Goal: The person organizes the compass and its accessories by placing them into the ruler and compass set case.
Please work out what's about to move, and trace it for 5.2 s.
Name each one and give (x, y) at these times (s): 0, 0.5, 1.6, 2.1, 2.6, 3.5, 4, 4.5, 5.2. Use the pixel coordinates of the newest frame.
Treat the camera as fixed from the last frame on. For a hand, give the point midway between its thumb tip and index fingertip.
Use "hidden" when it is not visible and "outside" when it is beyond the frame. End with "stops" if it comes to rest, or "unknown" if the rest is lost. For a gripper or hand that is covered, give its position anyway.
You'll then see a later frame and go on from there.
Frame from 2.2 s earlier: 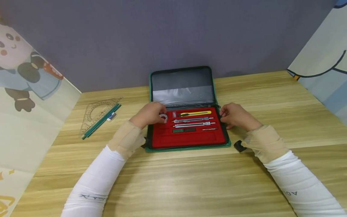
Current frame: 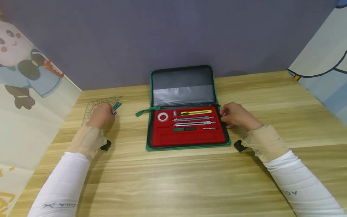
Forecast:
blue and white eraser: (114, 113) (118, 113) (152, 119) (162, 127) stops
left hand: (112, 116) (118, 113) (152, 120) (161, 128) (165, 130) (166, 130) (160, 128) (138, 119) (111, 116)

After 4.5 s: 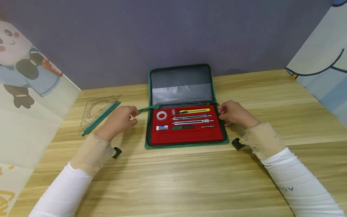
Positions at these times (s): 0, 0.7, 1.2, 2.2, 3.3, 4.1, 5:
green pencil: (102, 119) (102, 119) (111, 109) (112, 110) (148, 114) (181, 127) (189, 137)
left hand: (137, 118) (109, 115) (103, 119) (105, 114) (146, 113) (176, 126) (191, 138)

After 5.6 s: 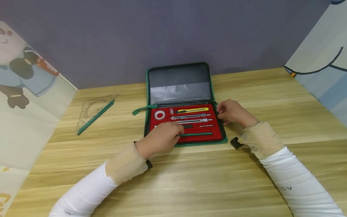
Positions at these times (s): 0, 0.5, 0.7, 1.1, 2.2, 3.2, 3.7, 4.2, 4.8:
green pencil: (97, 118) (97, 118) (97, 118) (97, 118) (98, 120) (122, 119) (140, 122) (161, 127) (178, 137)
left hand: (182, 136) (144, 129) (129, 127) (99, 123) (91, 124) (118, 121) (135, 125) (153, 131) (171, 137)

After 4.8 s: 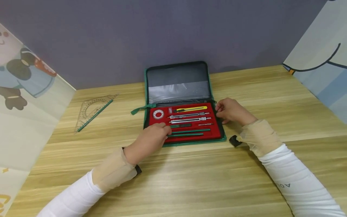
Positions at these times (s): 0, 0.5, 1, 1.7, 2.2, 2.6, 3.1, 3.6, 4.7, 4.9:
green pencil: (177, 136) (183, 136) stops
green pencil: (95, 116) (95, 116) (95, 116) (95, 116) (95, 116) (95, 116) (102, 108) (99, 111) (116, 109) (124, 111)
left hand: (169, 137) (177, 137) (176, 136) (150, 123) (127, 116) (113, 114) (100, 113) (97, 114) (115, 110) (123, 111)

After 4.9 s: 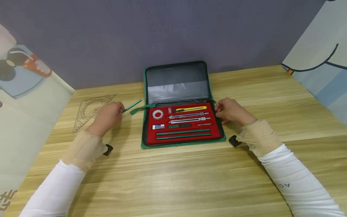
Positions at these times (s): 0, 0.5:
green pencil: (124, 112) (143, 117)
left hand: (122, 111) (140, 117)

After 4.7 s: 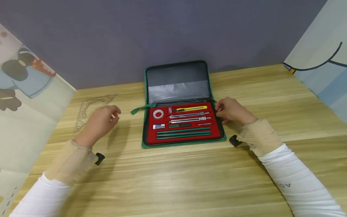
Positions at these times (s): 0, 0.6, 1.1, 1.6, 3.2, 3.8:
clear triangular set square: (90, 106) (90, 106) (92, 107) (92, 107) (92, 110) (96, 101)

